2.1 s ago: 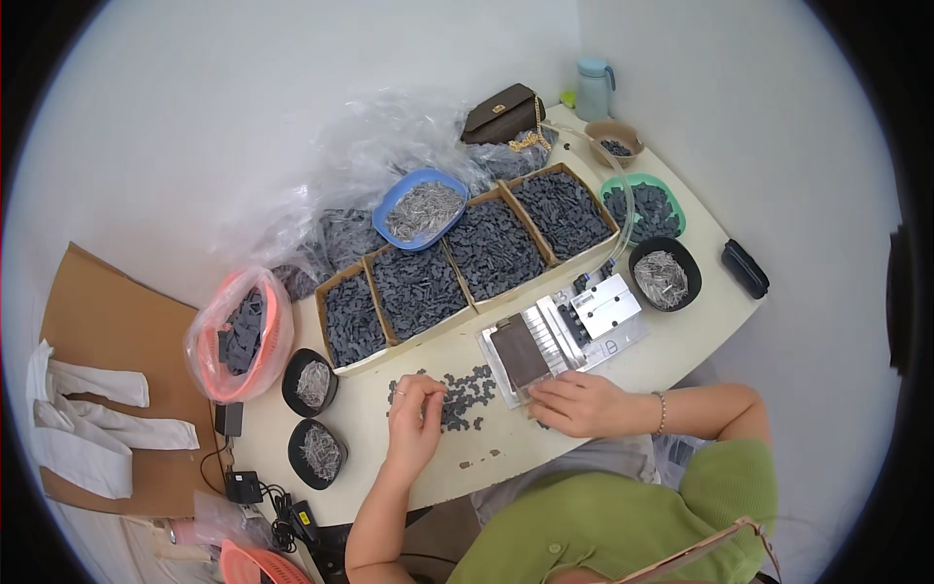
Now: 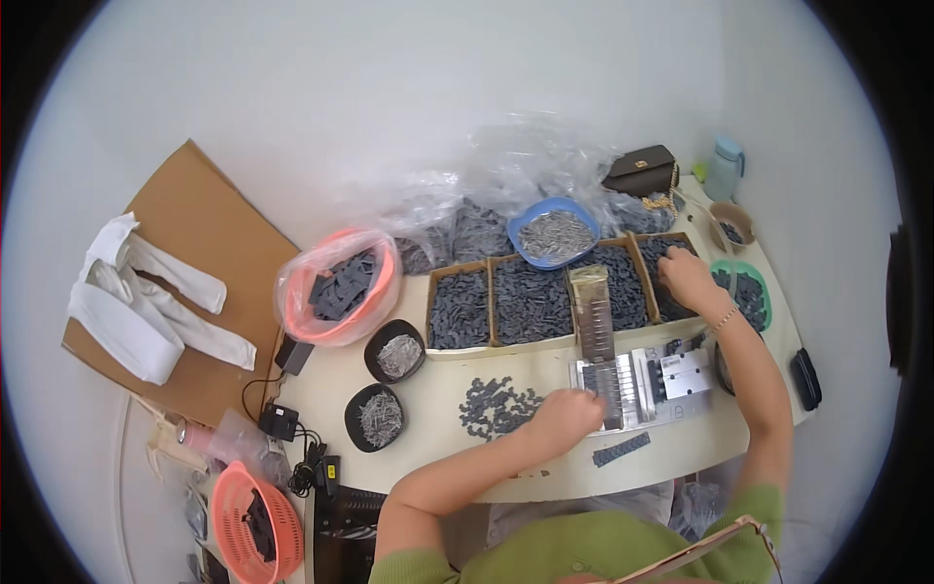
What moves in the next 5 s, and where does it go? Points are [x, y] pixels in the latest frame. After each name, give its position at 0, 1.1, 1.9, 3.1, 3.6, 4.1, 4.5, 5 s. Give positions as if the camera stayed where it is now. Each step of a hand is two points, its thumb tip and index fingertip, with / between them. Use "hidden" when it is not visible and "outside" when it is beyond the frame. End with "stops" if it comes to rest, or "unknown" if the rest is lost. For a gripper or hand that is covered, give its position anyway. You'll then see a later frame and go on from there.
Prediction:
left hand: [578, 412]/[581, 402] [506, 332]/[510, 321] [538, 345]/[543, 337] [558, 318]/[558, 309] [560, 351]/[566, 340] [580, 431]/[594, 411] [549, 418]/[561, 404] [547, 413]/[552, 408]
right hand: [665, 280]/[666, 270] [633, 389]/[624, 380] [600, 442]/[593, 426] [619, 307]/[618, 301] [630, 317]/[623, 311] [605, 398]/[601, 387] [606, 420]/[597, 405] [612, 416]/[595, 404]

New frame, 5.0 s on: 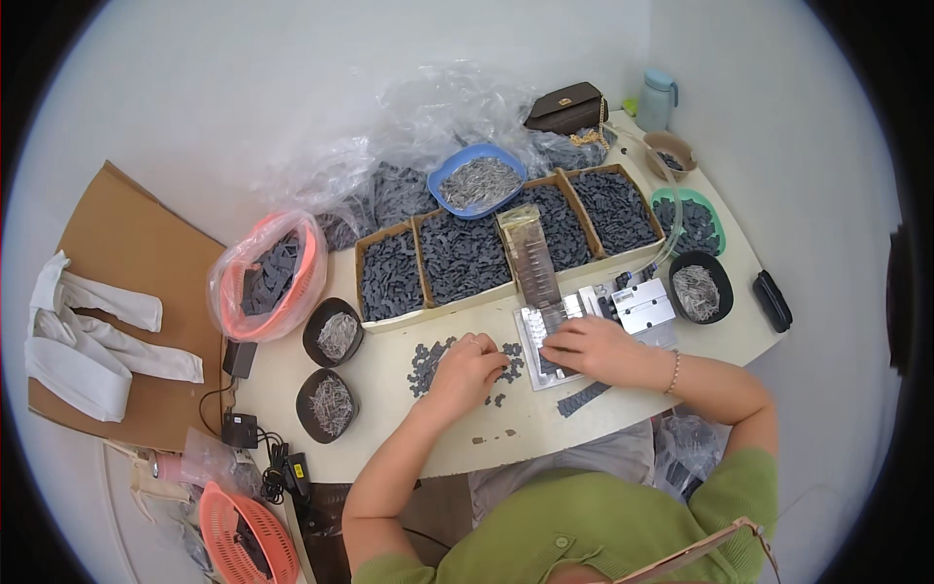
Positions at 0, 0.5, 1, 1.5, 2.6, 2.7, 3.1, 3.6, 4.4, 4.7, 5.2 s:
left hand: [499, 369]/[503, 362] [477, 347]/[471, 343] [516, 359]/[518, 351] [541, 391]/[549, 362] [525, 350]/[531, 336] [537, 360]/[543, 342] [524, 369]/[530, 350] [464, 345]/[469, 338] [528, 347]/[536, 325] [552, 371]/[538, 328] [559, 382]/[541, 331]
right hand: [569, 362]/[548, 351] [513, 374]/[507, 362] [509, 325]/[507, 318] [509, 337]/[508, 329] [557, 326]/[557, 319] [558, 326]/[557, 319] [558, 347]/[549, 336] [492, 339]/[491, 333] [629, 287]/[616, 276] [687, 221]/[689, 216] [696, 211]/[690, 206]

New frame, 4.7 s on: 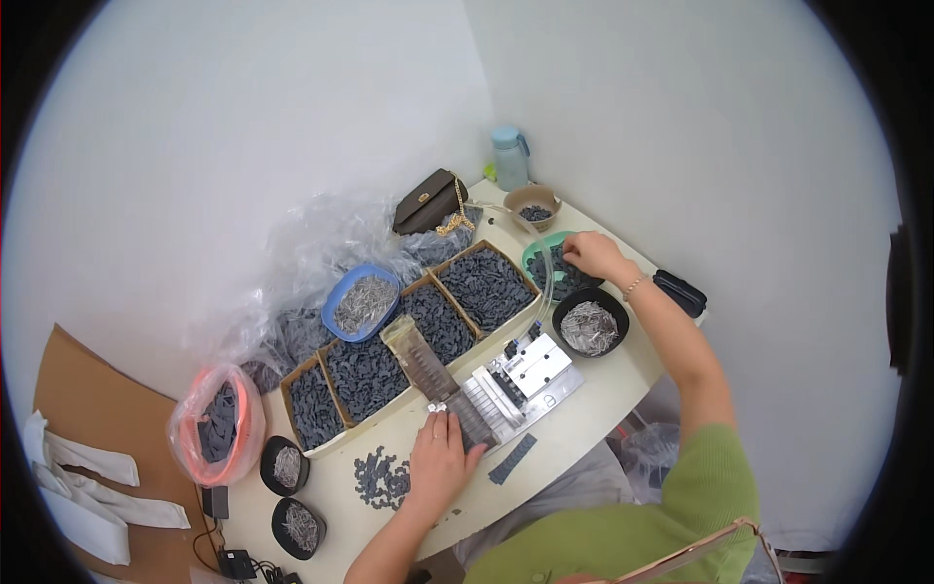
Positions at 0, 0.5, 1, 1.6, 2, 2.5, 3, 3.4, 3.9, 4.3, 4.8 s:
left hand: [480, 447]/[452, 415] [492, 452]/[456, 417] [496, 460]/[454, 419] [488, 463]/[450, 420] [481, 464]/[446, 419] [285, 516]/[269, 506] [288, 526]/[281, 523] [290, 525]/[282, 521] [285, 533]/[282, 529] [361, 492]/[357, 481] [477, 459]/[482, 437]
right hand: [567, 260]/[568, 253] [570, 247]/[564, 245] [470, 381]/[459, 374] [468, 409]/[453, 399] [551, 256]/[551, 253] [550, 250]/[549, 245] [532, 262]/[526, 255] [526, 233]/[525, 223] [589, 333]/[585, 322] [594, 316]/[596, 312] [527, 383]/[518, 376]

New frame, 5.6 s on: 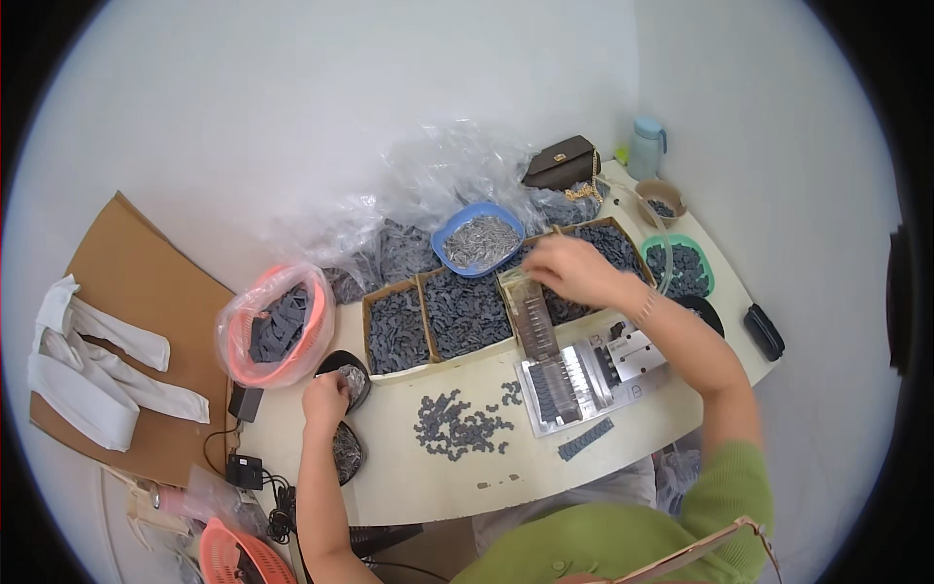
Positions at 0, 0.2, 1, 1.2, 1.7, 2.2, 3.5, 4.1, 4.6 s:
left hand: [345, 389]/[342, 388] [338, 382]/[336, 381] [550, 405]/[552, 400] [549, 409]/[553, 395] [545, 419]/[532, 380] [553, 425]/[537, 378] [560, 426]/[549, 378] [566, 441]/[554, 393] [579, 438]/[550, 389]
right hand: [536, 278]/[531, 273] [503, 249]/[497, 250] [495, 244]/[494, 239] [500, 236]/[500, 232] [559, 380]/[557, 372] [574, 391]/[565, 375] [569, 403]/[561, 370] [577, 405]/[558, 371] [559, 389]/[560, 377]

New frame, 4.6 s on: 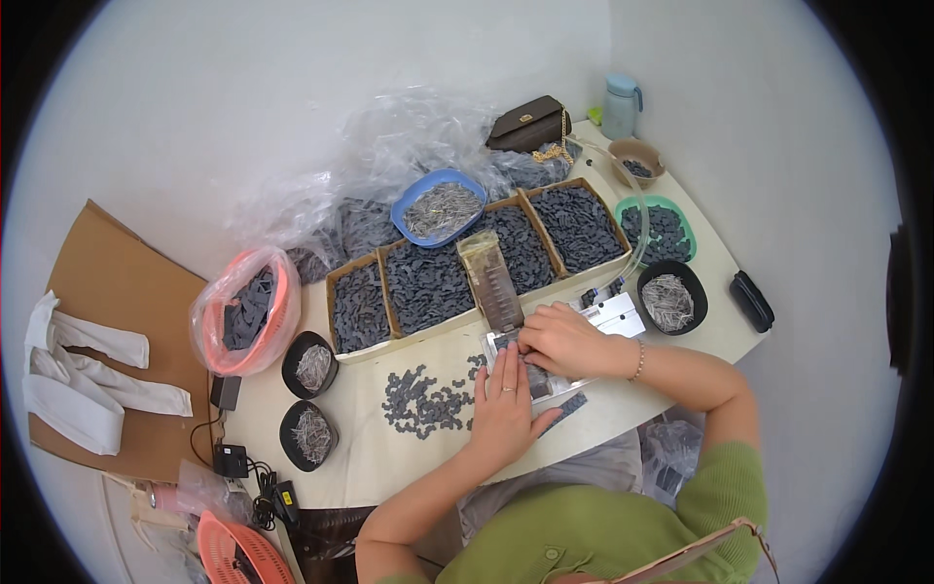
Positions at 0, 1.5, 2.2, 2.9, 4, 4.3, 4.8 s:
gray linked watch strap section: hidden hidden [509, 365] [226, 289] hidden hidden hidden
left hand: [554, 412]/[521, 361] [476, 399]/[469, 370] [512, 400]/[513, 389] [243, 286]/[245, 291] [516, 397]/[512, 388] [521, 398]/[516, 391] [473, 364]/[471, 352]
right hand: [531, 361]/[531, 349] [548, 428]/[531, 418] [564, 215]/[553, 199] [586, 244]/[577, 236] [533, 360]/[520, 348] [529, 378]/[520, 373] [536, 408]/[526, 398]

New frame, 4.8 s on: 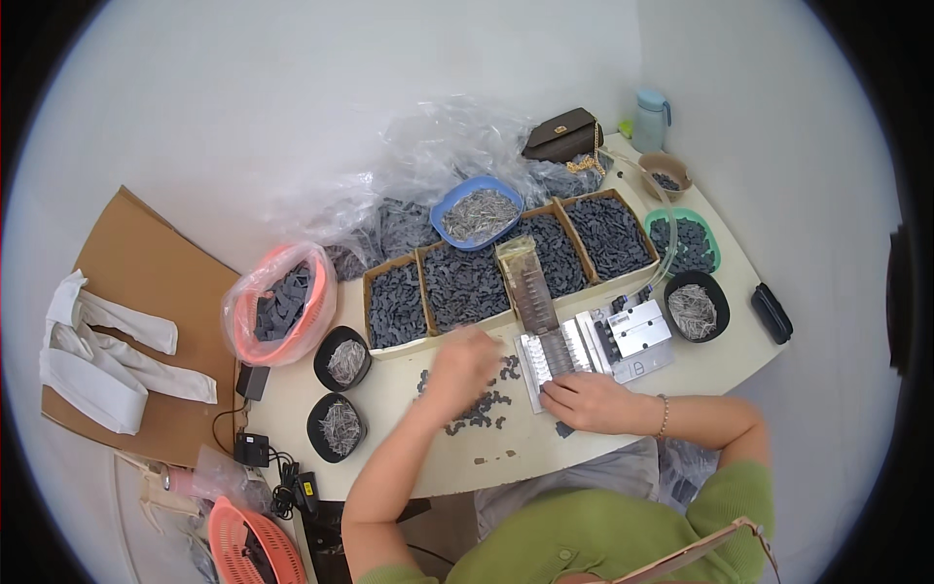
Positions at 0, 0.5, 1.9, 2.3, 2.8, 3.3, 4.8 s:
left hand: [503, 365]/[502, 353] [467, 297]/[464, 291] [478, 354]/[486, 342] [474, 355]/[477, 344] [506, 392]/[508, 381] [493, 382]/[497, 377] [455, 369]/[451, 359]
right hand: [562, 410]/[553, 399] [563, 280]/[560, 275] [530, 370]/[526, 366] [526, 348]/[522, 344] [555, 393]/[543, 380] [507, 359]/[504, 351] [525, 370]/[517, 360]

